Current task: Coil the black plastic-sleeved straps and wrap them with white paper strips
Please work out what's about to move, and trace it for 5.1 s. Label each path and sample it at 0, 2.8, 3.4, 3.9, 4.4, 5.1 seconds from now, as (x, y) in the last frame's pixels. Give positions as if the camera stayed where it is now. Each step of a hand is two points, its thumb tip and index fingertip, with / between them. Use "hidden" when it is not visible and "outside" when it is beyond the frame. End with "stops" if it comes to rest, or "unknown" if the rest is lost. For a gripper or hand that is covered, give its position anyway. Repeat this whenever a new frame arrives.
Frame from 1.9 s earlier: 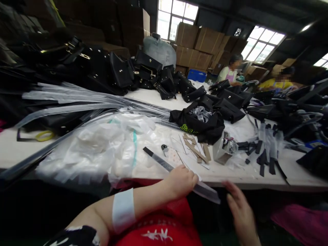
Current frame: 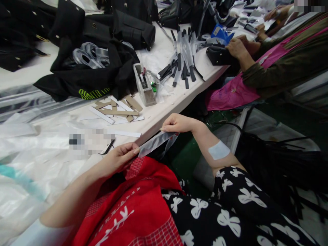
black plastic-sleeved strap: (153, 143) hidden hidden (121, 158) (85, 147) (119, 157)

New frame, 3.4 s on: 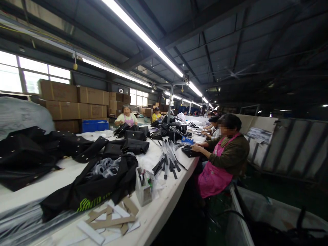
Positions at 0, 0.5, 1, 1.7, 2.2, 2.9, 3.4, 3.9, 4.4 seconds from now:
white paper strip with brown back: hidden hidden hidden hidden hidden hidden (108, 231) outside outside

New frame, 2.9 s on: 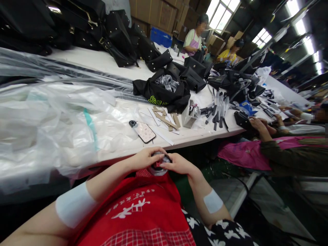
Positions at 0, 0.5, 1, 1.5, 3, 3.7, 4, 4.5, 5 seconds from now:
black plastic-sleeved strap: (159, 164) (152, 180) (152, 179) (150, 178) (150, 179) (157, 183) (158, 179) stops
white paper strip with brown back: hidden (164, 121) (161, 130) (159, 141) (155, 182) (164, 169) (165, 174) (163, 169) (163, 170)
left hand: (165, 155)/(167, 156) (157, 166)/(158, 170) (157, 166)/(158, 170) (155, 165)/(156, 169) (156, 164)/(157, 168) (163, 174)/(162, 177) (165, 181)/(167, 183) (163, 172)/(162, 175) (163, 173)/(160, 170)
right hand: (159, 167)/(158, 164) (163, 138)/(166, 134) (166, 136)/(166, 137) (164, 146)/(165, 148) (155, 181)/(159, 185) (162, 169)/(166, 173) (162, 166)/(161, 172) (166, 166)/(164, 173) (161, 172)/(162, 173)

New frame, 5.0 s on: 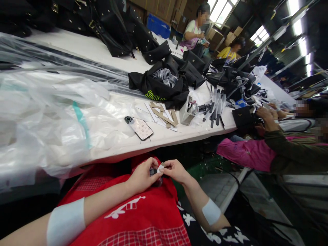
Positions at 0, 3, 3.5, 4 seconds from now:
black plastic-sleeved strap: (156, 176) (175, 154) (177, 145) hidden
left hand: (161, 172)/(158, 168) (175, 150)/(171, 139) (185, 146)/(181, 144) (174, 120)/(173, 121)
right hand: (159, 170)/(159, 172) (188, 187)/(170, 166) (176, 144)/(172, 153) unknown

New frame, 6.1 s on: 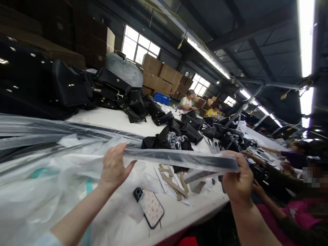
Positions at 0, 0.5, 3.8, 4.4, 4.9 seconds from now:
black plastic-sleeved strap: (149, 155) (196, 170) hidden hidden hidden
left hand: (132, 160)/(130, 147) (168, 149)/(168, 149) unknown
right hand: (230, 161)/(223, 157) outside unknown

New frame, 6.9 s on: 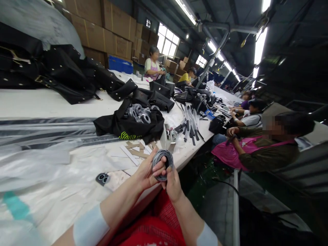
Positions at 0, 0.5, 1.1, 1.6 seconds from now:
black plastic-sleeved strap: (163, 165) (155, 189) (141, 214) (141, 219)
left hand: (157, 149)/(166, 161) (161, 169)/(164, 167) (148, 191)/(154, 196) (146, 201)/(151, 208)
right hand: (169, 167)/(160, 164) (154, 185)/(154, 183) (148, 201)/(146, 201) (148, 156)/(147, 156)

